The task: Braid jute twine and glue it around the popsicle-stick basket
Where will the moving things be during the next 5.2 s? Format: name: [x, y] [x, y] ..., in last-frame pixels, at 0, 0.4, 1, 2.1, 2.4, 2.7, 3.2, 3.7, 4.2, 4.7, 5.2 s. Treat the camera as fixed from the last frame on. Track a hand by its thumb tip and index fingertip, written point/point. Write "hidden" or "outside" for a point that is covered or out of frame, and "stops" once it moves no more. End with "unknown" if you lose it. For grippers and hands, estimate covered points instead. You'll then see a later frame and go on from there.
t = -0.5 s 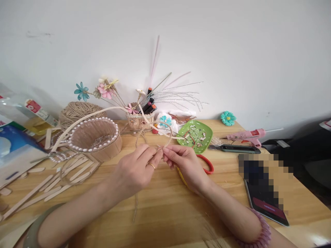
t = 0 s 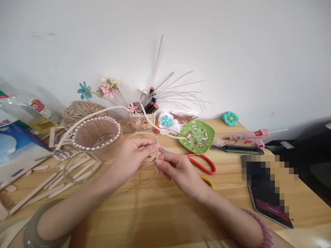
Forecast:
partly braided jute twine strands: [157, 156] [163, 156] [159, 158] [164, 150] [165, 150] [169, 153] [168, 154] [163, 149] [163, 153] [155, 170] [151, 169]
left hand: [162, 146]/[162, 156] [162, 161]/[164, 155] [157, 156]/[157, 163] [165, 151]/[162, 156] [164, 154]/[162, 159] [167, 157]/[165, 160] [168, 163]/[159, 167] [159, 159]/[164, 151] [159, 154]/[156, 168] [156, 141]/[153, 148] [154, 145]/[146, 158]
right hand: [155, 160]/[162, 175] [161, 155]/[168, 170] [161, 159]/[161, 167] [163, 149]/[159, 158] [165, 151]/[168, 162] [168, 149]/[173, 164] [166, 150]/[173, 165] [163, 151]/[162, 153] [163, 151]/[169, 163] [152, 176]/[158, 184] [167, 213]/[173, 221]

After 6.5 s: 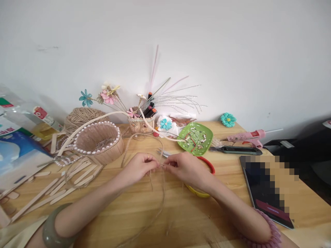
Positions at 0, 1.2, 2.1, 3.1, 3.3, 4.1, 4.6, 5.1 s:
partly braided jute twine strands: [161, 164] [162, 156] [164, 151] [154, 163] [155, 162] [157, 162] [154, 153] [156, 149]
left hand: [161, 164]/[159, 170] [162, 157]/[159, 164] [153, 161]/[162, 155] [153, 145]/[148, 150] [152, 144]/[148, 150] [153, 163]/[152, 169] [151, 142]/[150, 149] [158, 150]/[154, 156]
right hand: [166, 164]/[165, 170] [164, 160]/[163, 161] [165, 147]/[166, 154] [151, 165]/[158, 178] [153, 164]/[158, 177] [157, 165]/[160, 171] [162, 163]/[160, 166] [174, 144]/[170, 145]

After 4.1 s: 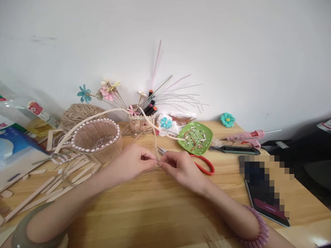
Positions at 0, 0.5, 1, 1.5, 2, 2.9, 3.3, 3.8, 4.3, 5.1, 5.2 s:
partly braided jute twine strands: [158, 161] [155, 151] [157, 147] [163, 155] [166, 152] [163, 149] [163, 152] [155, 161] [157, 159] [158, 154] [157, 153]
left hand: [154, 161]/[153, 168] [152, 140]/[150, 147] [159, 148]/[155, 155] [165, 162]/[164, 166] [166, 162]/[165, 164] [155, 161]/[163, 155] [153, 175]/[155, 180] [153, 142]/[154, 150] [158, 165]/[160, 166] [158, 155]/[154, 162] [158, 152]/[154, 158]
right hand: [158, 163]/[160, 170] [163, 162]/[161, 165] [176, 143]/[172, 144] [161, 154]/[164, 167] [164, 151]/[166, 165] [163, 149]/[159, 148] [163, 151]/[165, 161] [154, 164]/[159, 174] [156, 161]/[161, 171] [164, 155]/[163, 157] [166, 153]/[168, 156]

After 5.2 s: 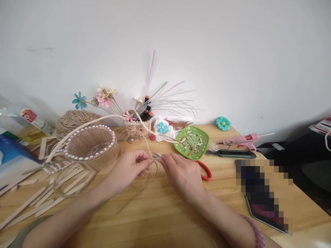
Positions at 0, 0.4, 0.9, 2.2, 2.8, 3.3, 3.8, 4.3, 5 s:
partly braided jute twine strands: [153, 159] [151, 158] [158, 158] [160, 155] [152, 165] [150, 170] [153, 169] [151, 159] [150, 151]
left hand: [153, 159]/[150, 164] [153, 154]/[149, 159] [159, 164]/[157, 168] [150, 171]/[160, 161] [158, 158]/[159, 164] [152, 151]/[149, 162] [154, 171]/[155, 173] [151, 158]/[149, 164] [152, 154]/[147, 159]
right hand: [161, 159]/[164, 162] [156, 170]/[157, 178] [158, 158]/[161, 172] [160, 156]/[157, 157] [148, 175]/[157, 189] [147, 176]/[154, 188] [152, 171]/[155, 179] [163, 158]/[163, 161] [200, 141]/[190, 134]

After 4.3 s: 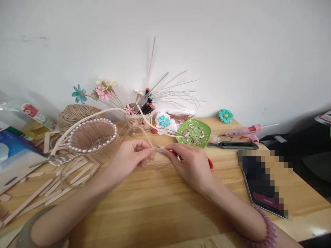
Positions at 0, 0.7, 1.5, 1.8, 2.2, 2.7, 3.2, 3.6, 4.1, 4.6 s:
partly braided jute twine strands: [154, 151] [153, 143] [164, 149] [164, 149] [165, 150] [164, 145] [161, 150] [152, 161] [157, 158] [156, 159]
left hand: [154, 150]/[152, 155] [155, 145]/[150, 150] [164, 158]/[161, 160] [163, 159]/[160, 159] [162, 158]/[158, 161] [151, 160]/[160, 154] [152, 160]/[148, 170] [156, 146]/[155, 154] [160, 162]/[162, 160] [151, 162]/[155, 166]
right hand: [166, 150]/[166, 153] [203, 132]/[193, 126] [162, 148]/[165, 155] [164, 146]/[167, 153] [162, 150]/[168, 156] [164, 143]/[164, 151] [159, 152]/[158, 162] [151, 165]/[150, 176] [153, 158]/[155, 172] [155, 161]/[158, 176]

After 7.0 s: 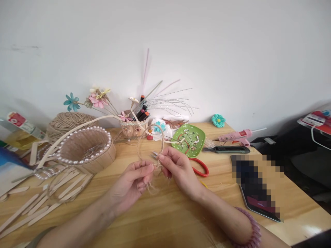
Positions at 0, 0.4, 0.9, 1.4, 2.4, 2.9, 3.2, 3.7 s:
partly braided jute twine strands: [160, 156] [156, 155] [154, 162] [143, 170] [151, 164] [148, 153] [148, 155] [155, 159]
left hand: [155, 166]/[151, 171] [147, 170]/[157, 159] [146, 162]/[145, 173] [140, 147]/[138, 159] [149, 166]/[147, 181] [147, 155]/[147, 159] [151, 155]/[149, 158] [154, 163]/[152, 167]
right hand: [157, 155]/[162, 164] [157, 154]/[155, 157] [152, 166]/[153, 176] [143, 177]/[143, 189] [151, 168]/[151, 179] [160, 158]/[160, 164] [151, 174]/[149, 182] [152, 164]/[151, 171]

